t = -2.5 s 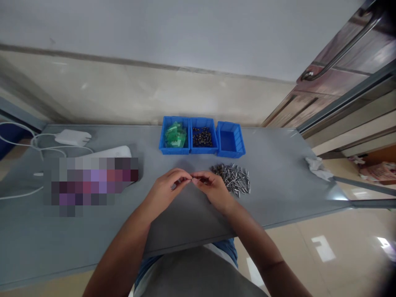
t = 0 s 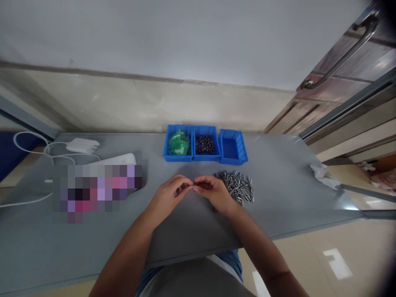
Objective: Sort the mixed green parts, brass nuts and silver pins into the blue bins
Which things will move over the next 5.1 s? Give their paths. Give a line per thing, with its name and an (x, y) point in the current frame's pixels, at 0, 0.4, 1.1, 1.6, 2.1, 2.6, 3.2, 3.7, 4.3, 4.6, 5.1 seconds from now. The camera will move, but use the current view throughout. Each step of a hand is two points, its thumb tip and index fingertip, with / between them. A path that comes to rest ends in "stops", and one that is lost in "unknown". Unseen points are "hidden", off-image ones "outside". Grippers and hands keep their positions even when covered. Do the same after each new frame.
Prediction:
small brass nut: hidden hidden hidden hidden hidden (207, 184) (199, 182) (195, 185) (194, 186) (227, 160) hidden
right hand: (195, 189)/(195, 182) (195, 190)/(190, 185) (201, 187)/(202, 181) (211, 177)/(212, 168) (213, 185)/(209, 185) (209, 186)/(209, 181) (200, 182)/(199, 182) (197, 188)/(198, 188) (194, 190)/(193, 187) (227, 168)/(231, 160) (207, 183)/(201, 180)

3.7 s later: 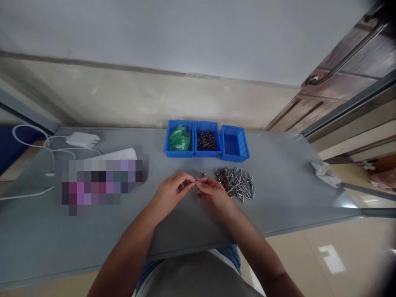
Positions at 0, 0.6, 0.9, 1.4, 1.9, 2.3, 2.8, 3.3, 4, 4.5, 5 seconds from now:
small brass nut: (196, 181) (195, 182) (229, 156) hidden hidden hidden hidden hidden hidden hidden hidden
small brass nut: (204, 175) (204, 175) (204, 175) (203, 176) (195, 180) (192, 181) (206, 173) hidden hidden hidden hidden
small brass nut: hidden hidden hidden hidden hidden hidden hidden (213, 186) (199, 182) (196, 183) (218, 170)
right hand: (198, 184)/(199, 184) (196, 185)/(194, 183) (229, 164)/(234, 155) (208, 179)/(202, 176) (196, 184)/(191, 180) (194, 185)/(193, 181) (208, 180)/(209, 175) (214, 188)/(212, 183) (202, 184)/(198, 180) (198, 185)/(195, 180) (222, 178)/(223, 171)

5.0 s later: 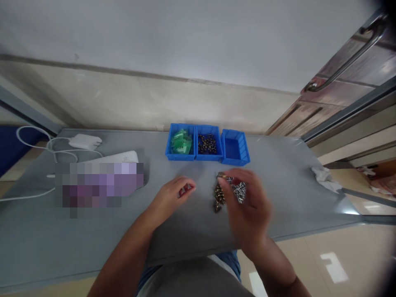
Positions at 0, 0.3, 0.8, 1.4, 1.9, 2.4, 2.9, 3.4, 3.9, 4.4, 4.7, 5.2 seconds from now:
small brass nut: hidden hidden (216, 174) (196, 183) (196, 185) (236, 168) hidden hidden hidden hidden hidden hidden
small brass nut: hidden hidden hidden hidden hidden hidden (216, 204) (208, 188) (195, 186) (197, 186) (224, 173) hidden
right hand: (224, 183)/(225, 176) (227, 160)/(226, 153) (220, 176)/(214, 175) (200, 183)/(197, 182) (197, 186)/(194, 188) (239, 175)/(240, 168) (219, 212)/(214, 204) (212, 188)/(208, 188) (196, 190)/(192, 186) (200, 188)/(196, 185) (226, 179)/(229, 172) (214, 188)/(214, 185)

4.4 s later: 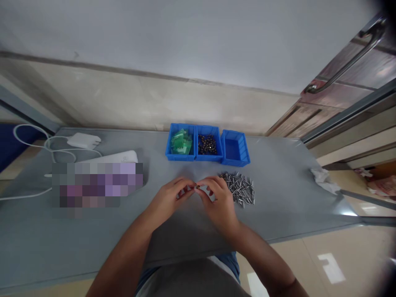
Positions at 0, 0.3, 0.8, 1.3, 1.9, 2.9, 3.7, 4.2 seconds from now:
small brass nut: (197, 186) (225, 174) hidden hidden hidden hidden hidden hidden
small brass nut: hidden hidden (215, 168) (212, 170) (208, 173) (195, 182) (197, 185) (196, 185)
right hand: (200, 189)/(196, 186) (227, 180)/(231, 173) (214, 188)/(214, 185) (214, 183)/(211, 184) (209, 174)/(207, 173) (196, 183)/(194, 182) stops

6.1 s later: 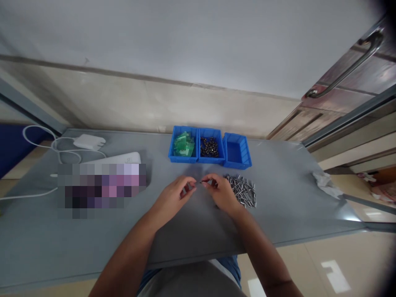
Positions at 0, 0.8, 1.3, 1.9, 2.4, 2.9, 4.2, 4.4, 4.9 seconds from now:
small brass nut: hidden hidden hidden (214, 189) (211, 188) (198, 185) (206, 178) (225, 147) hidden
right hand: (205, 184)/(202, 181) (199, 188)/(197, 184) (202, 187)/(200, 183) (217, 188)/(214, 183) (215, 188)/(212, 188) (198, 187)/(194, 187) (209, 182)/(210, 178) (230, 156)/(232, 147) (221, 198)/(216, 193)

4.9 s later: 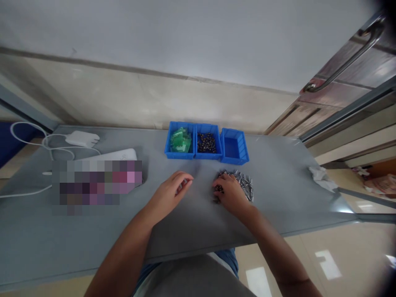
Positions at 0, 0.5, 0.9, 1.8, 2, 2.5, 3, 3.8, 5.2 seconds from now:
small brass nut: hidden (211, 182) (208, 177) (197, 184) (198, 185) (197, 183) (194, 182) (283, 170) hidden
right hand: (218, 193)/(214, 188) (213, 184)/(211, 183) (211, 177)/(208, 178) (199, 183)/(198, 188) (199, 185)/(198, 189) (199, 182)/(198, 186) (197, 186)/(193, 186) (280, 177)/(285, 173) (196, 186)/(192, 183)

